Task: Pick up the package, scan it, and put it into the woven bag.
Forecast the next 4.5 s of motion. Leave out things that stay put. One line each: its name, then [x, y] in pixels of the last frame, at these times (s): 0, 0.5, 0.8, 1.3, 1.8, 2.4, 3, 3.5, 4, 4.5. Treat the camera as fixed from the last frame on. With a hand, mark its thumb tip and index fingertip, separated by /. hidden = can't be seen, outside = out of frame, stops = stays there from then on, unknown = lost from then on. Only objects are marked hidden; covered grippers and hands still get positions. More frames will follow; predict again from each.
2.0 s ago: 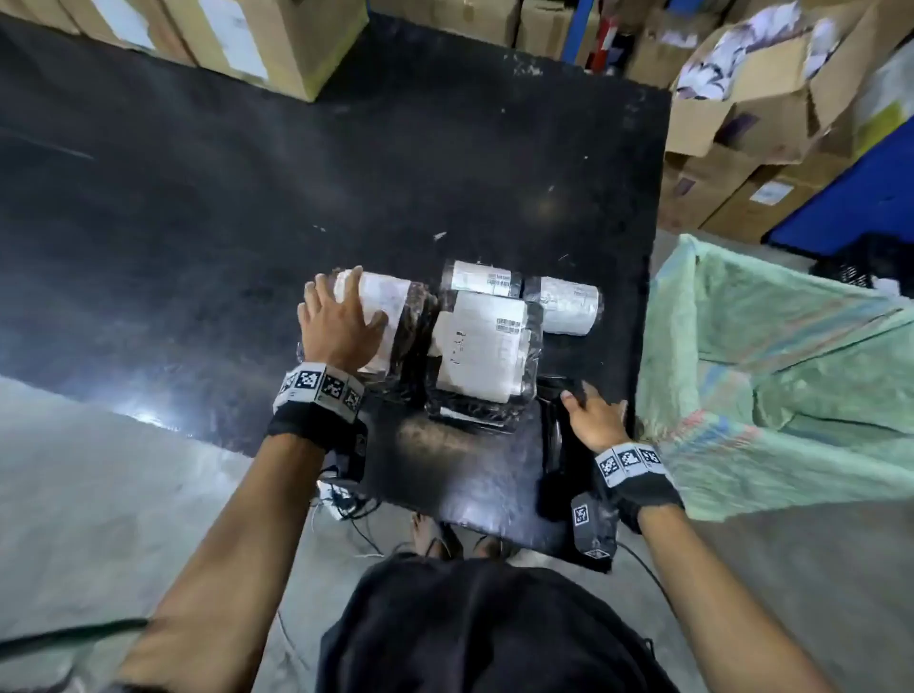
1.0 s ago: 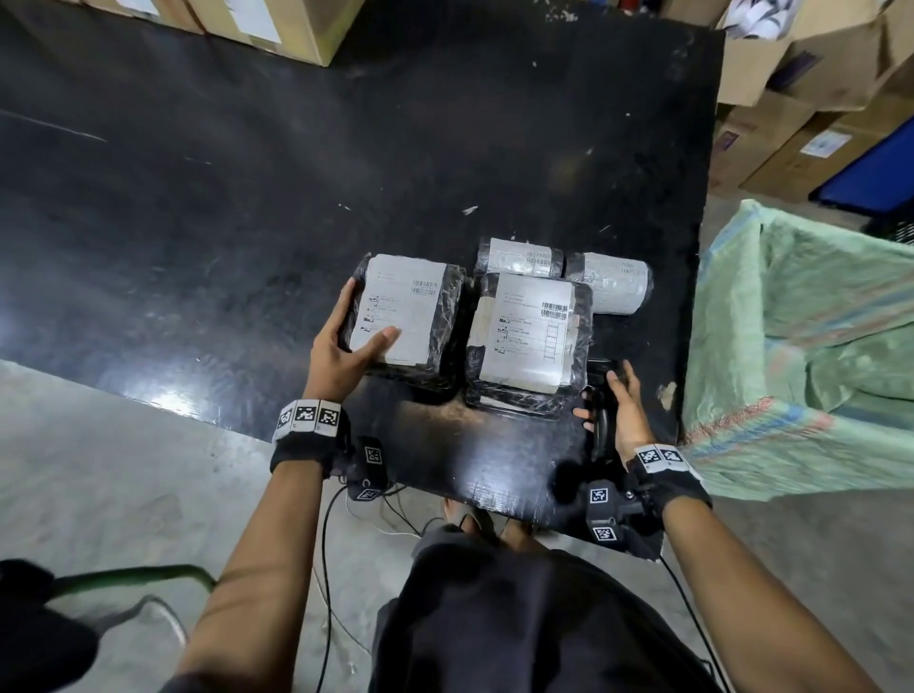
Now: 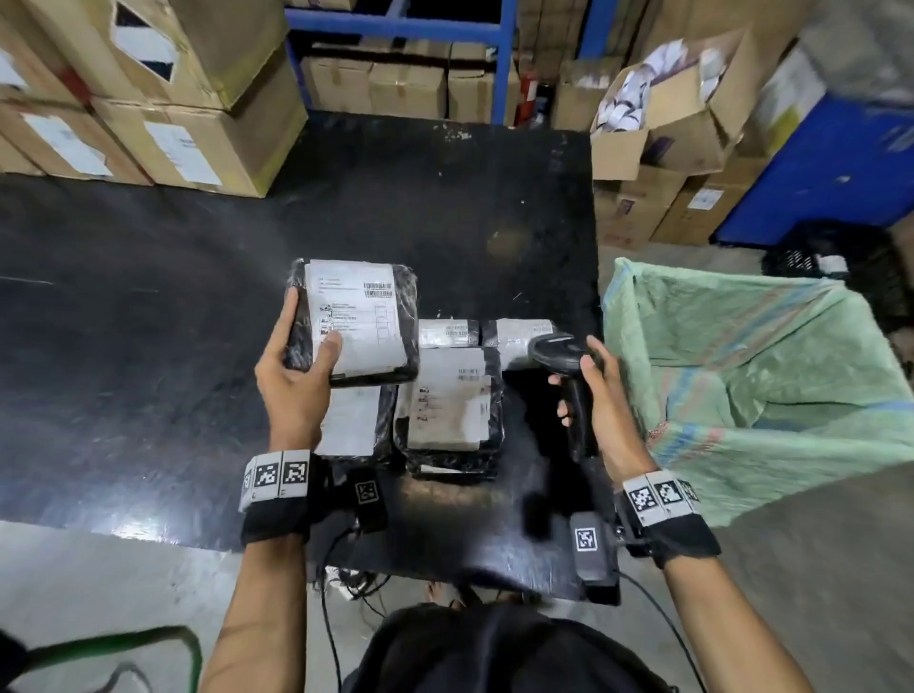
black barcode scanner: [570, 377] [641, 244] [669, 221] [647, 242] [639, 249] [566, 363] [534, 418] [533, 427] stops
black-wrapped package with white label: [354, 320] [520, 193] [571, 172] [573, 205] [561, 215] [464, 253] [440, 275] [532, 282] [705, 248] [705, 346]
left hand: [336, 338]/[298, 297] [490, 215]/[456, 163] [538, 205]/[494, 150] [544, 235]/[503, 182] [536, 242]/[497, 189] [445, 276]/[406, 230] [425, 299]/[382, 258] [507, 306]/[472, 255] [667, 273]/[632, 227] [665, 354]/[630, 324]
right hand: [582, 356]/[586, 336] [691, 204]/[690, 171] [738, 172]/[733, 132] [713, 196]/[705, 159] [697, 205]/[697, 170] [581, 342]/[586, 331] [540, 400]/[555, 388] [575, 303]/[599, 259] [719, 270]/[742, 230] [722, 344]/[720, 321]

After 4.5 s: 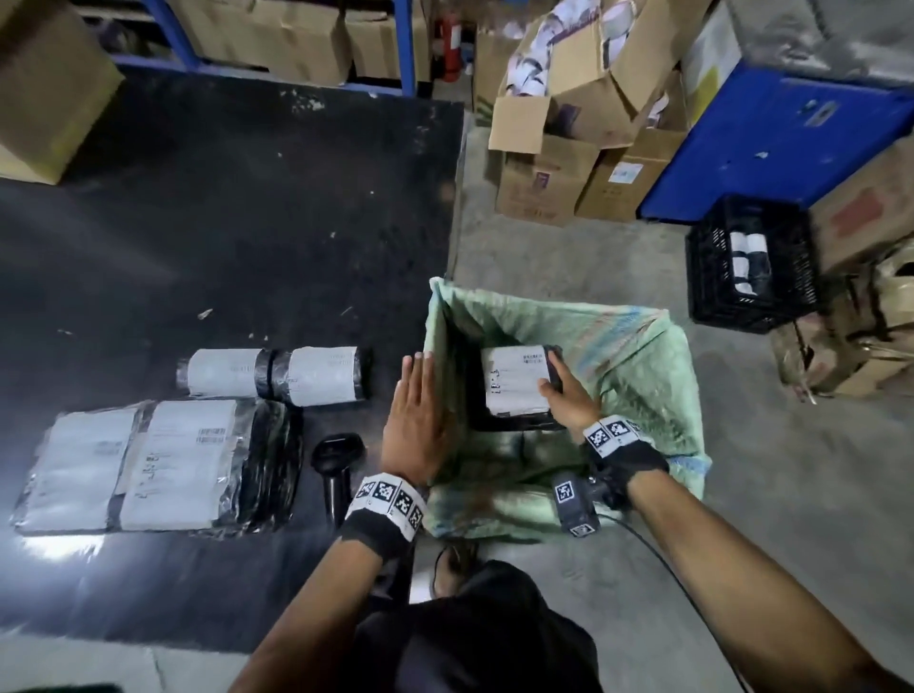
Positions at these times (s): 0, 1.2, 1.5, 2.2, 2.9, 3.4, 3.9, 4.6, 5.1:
black barcode scanner: [337, 469] [337, 469] [337, 469] [337, 469] [339, 472] [337, 472] [343, 474] [270, 405] [160, 390]
black-wrapped package with white label: [517, 383] [486, 407] [485, 405] [477, 424] stops
black-wrapped package with white label: [186, 464] [186, 464] [186, 464] [186, 464] [187, 469] [182, 466] [204, 462] [201, 344] [232, 292]
left hand: [444, 406]/[425, 362] [429, 423]/[422, 355] [433, 408]/[422, 349] [210, 436]/[191, 395] [154, 489]/[127, 440] [152, 482]/[131, 429] [174, 485]/[145, 432] [175, 367]/[130, 304] [206, 326]/[150, 262]
right hand: [537, 379]/[545, 349] [494, 417]/[512, 390] [498, 377]/[505, 373] [325, 449]/[347, 417] [309, 478]/[353, 441] [307, 480]/[343, 440] [313, 477]/[346, 440] [245, 419]/[297, 355] [137, 405]/[202, 314]

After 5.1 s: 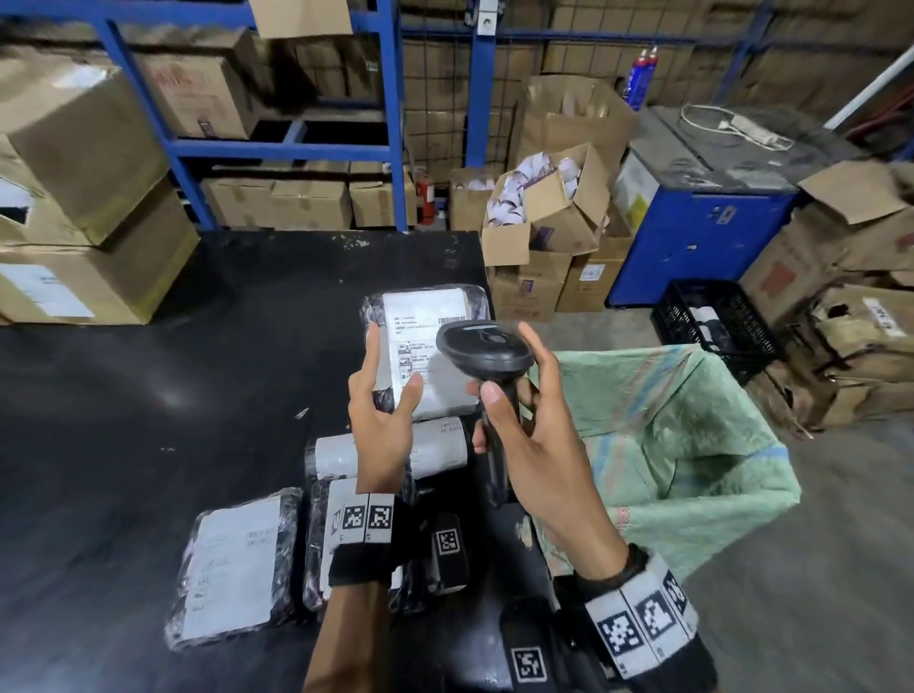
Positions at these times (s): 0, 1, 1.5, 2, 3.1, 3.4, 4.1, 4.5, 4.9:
black barcode scanner: [488, 381] [481, 404] [468, 482] [456, 533] [458, 525] stops
black-wrapped package with white label: [427, 350] [414, 384] [350, 451] [306, 504] [524, 380] [603, 367] [642, 445] [631, 445] [621, 454]
left hand: [417, 376]/[374, 333] [408, 403]/[358, 361] [341, 475]/[293, 440] [295, 538]/[239, 500] [516, 396]/[472, 352] [597, 385]/[560, 338] [555, 470]/[540, 406] [554, 459]/[539, 410] [542, 461]/[531, 411]
right hand: [491, 385]/[522, 322] [481, 409]/[515, 347] [460, 484]/[486, 434] [437, 531]/[462, 493] [555, 395]/[574, 349] [634, 380]/[649, 337] [655, 435]/[658, 406] [648, 444]/[650, 410] [634, 468]/[646, 429]

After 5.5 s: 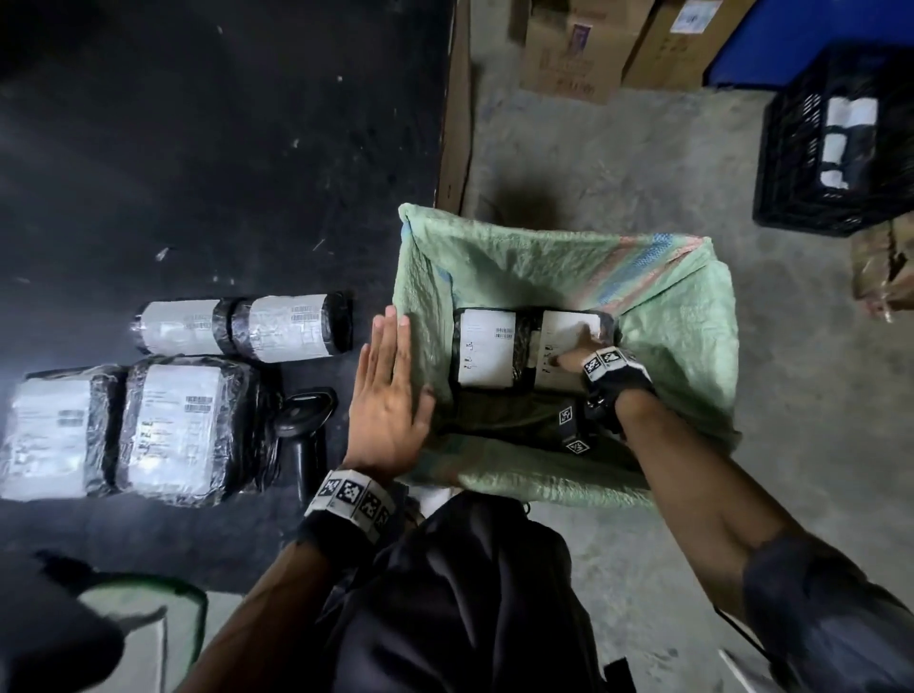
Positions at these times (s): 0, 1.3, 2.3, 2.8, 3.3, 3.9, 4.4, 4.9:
black barcode scanner: [303, 432] [294, 441] [293, 441] [296, 447] [234, 424] [110, 434] [106, 451] [136, 438]
black-wrapped package with white label: [60, 434] [88, 428] [102, 421] [67, 434] [30, 410] [151, 292] [182, 307] [148, 346]
left hand: [422, 389]/[398, 320] [1, 486]/outside [32, 462]/outside [12, 482]/outside outside [74, 376]/outside [120, 380]/[13, 319] [85, 418]/outside
right hand: [550, 353]/[588, 322] [237, 465]/[297, 423] [242, 449]/[292, 416] [246, 455]/[295, 422] [172, 458]/[211, 386] [27, 514]/outside [14, 526]/outside [59, 497]/[30, 413]

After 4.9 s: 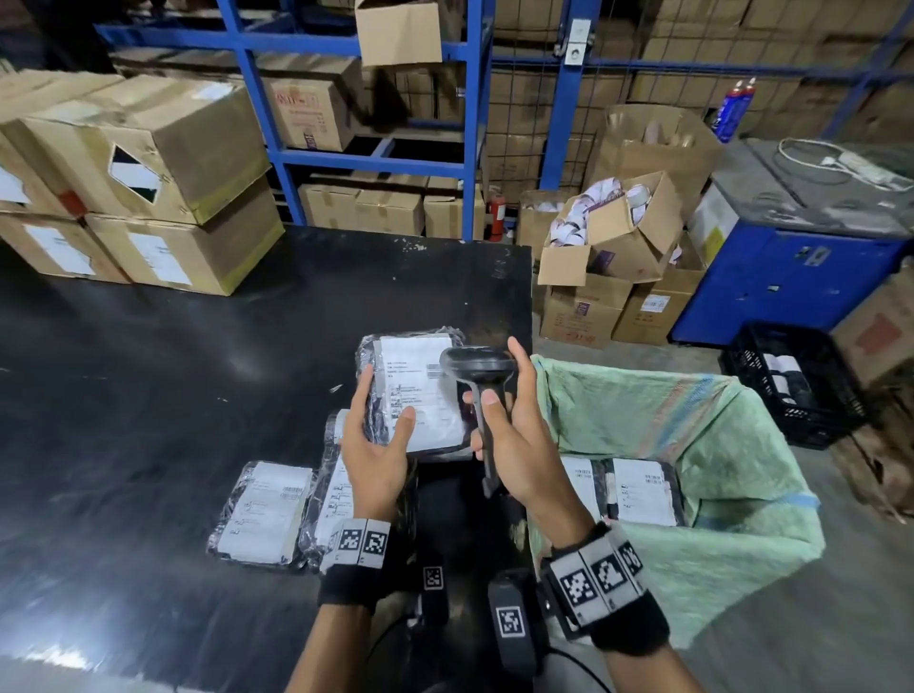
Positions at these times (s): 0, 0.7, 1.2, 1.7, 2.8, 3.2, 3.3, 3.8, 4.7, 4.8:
black barcode scanner: [481, 393] [465, 500] [462, 524] stops
black-wrapped package with white label: [416, 391] [333, 456] [370, 443] [467, 432] [615, 440] [581, 468] [574, 466] [571, 475] [579, 472] [579, 472]
left hand: [410, 407]/[373, 369] [330, 476]/[288, 440] [359, 461]/[322, 420] [450, 449]/[418, 402] [561, 460]/[547, 419] [554, 465]/[545, 419] [554, 468]/[545, 419] [553, 476]/[544, 418] [403, 477]/[406, 446] [371, 491]/[375, 457]
right hand: [487, 387]/[508, 333] [472, 507]/[482, 470] [476, 497]/[488, 466] [496, 454]/[528, 408] [627, 430]/[636, 409] [599, 471]/[608, 449] [588, 472]/[599, 450] [592, 481]/[601, 462] [508, 451]/[503, 436] [484, 481]/[481, 465]

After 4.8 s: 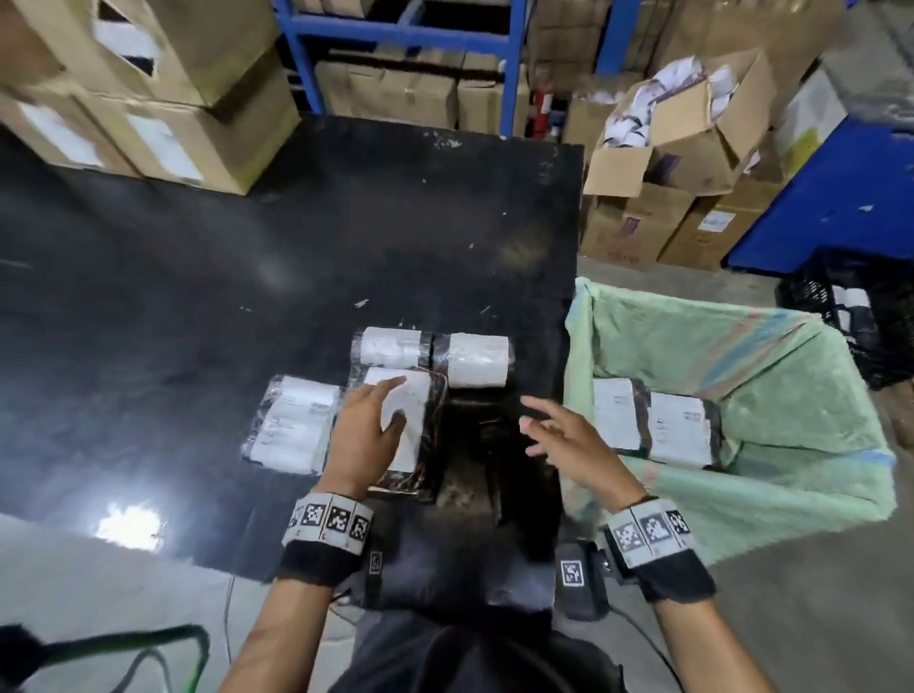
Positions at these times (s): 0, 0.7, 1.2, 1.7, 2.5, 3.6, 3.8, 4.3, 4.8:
black barcode scanner: [494, 457] [495, 454] [493, 454] [496, 453] [490, 440] [546, 321] [552, 315] [543, 331] [537, 337]
black-wrapped package with white label: [394, 421] [394, 421] [393, 420] [402, 411] [407, 416] [472, 315] [483, 318] [479, 328] [460, 338]
left hand: [399, 417]/[403, 383] [372, 429]/[343, 395] [383, 433]/[346, 394] [403, 420]/[362, 394] [399, 426]/[355, 398] [457, 335]/[423, 280] [468, 341]/[434, 287] [463, 349]/[428, 296] [448, 360]/[413, 308]
right hand: [521, 418]/[518, 399] [479, 433]/[492, 409] [481, 430]/[494, 410] [492, 436]/[499, 414] [489, 432]/[497, 410] [567, 315]/[596, 244] [572, 305]/[601, 235] [562, 322]/[584, 251] [552, 336]/[578, 265]

